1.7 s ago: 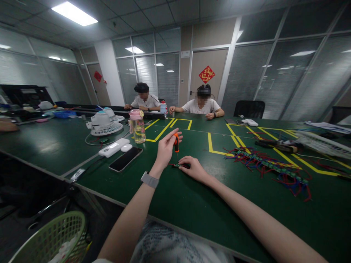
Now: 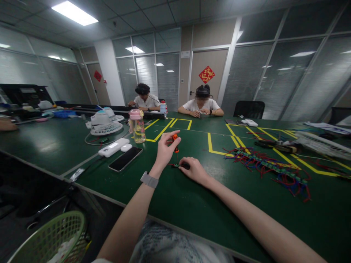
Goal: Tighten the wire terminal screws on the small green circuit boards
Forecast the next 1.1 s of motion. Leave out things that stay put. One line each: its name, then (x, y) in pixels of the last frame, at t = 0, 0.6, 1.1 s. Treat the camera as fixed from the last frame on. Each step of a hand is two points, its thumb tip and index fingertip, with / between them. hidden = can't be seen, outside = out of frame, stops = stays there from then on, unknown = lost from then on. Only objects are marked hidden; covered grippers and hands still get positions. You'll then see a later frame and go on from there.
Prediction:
orange and black screwdriver: (176, 146) (157, 138) (170, 162)
left hand: (179, 138)/(179, 131) (165, 135)/(164, 127) (173, 168)/(176, 165)

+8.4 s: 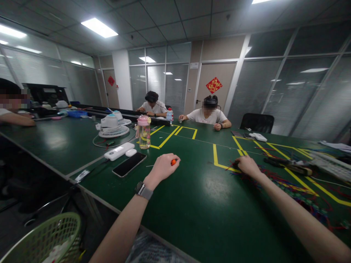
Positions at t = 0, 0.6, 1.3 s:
orange and black screwdriver: (170, 163) (171, 163) (185, 172)
left hand: (179, 161)/(181, 162) (180, 161)/(181, 161) (186, 151)/(186, 159)

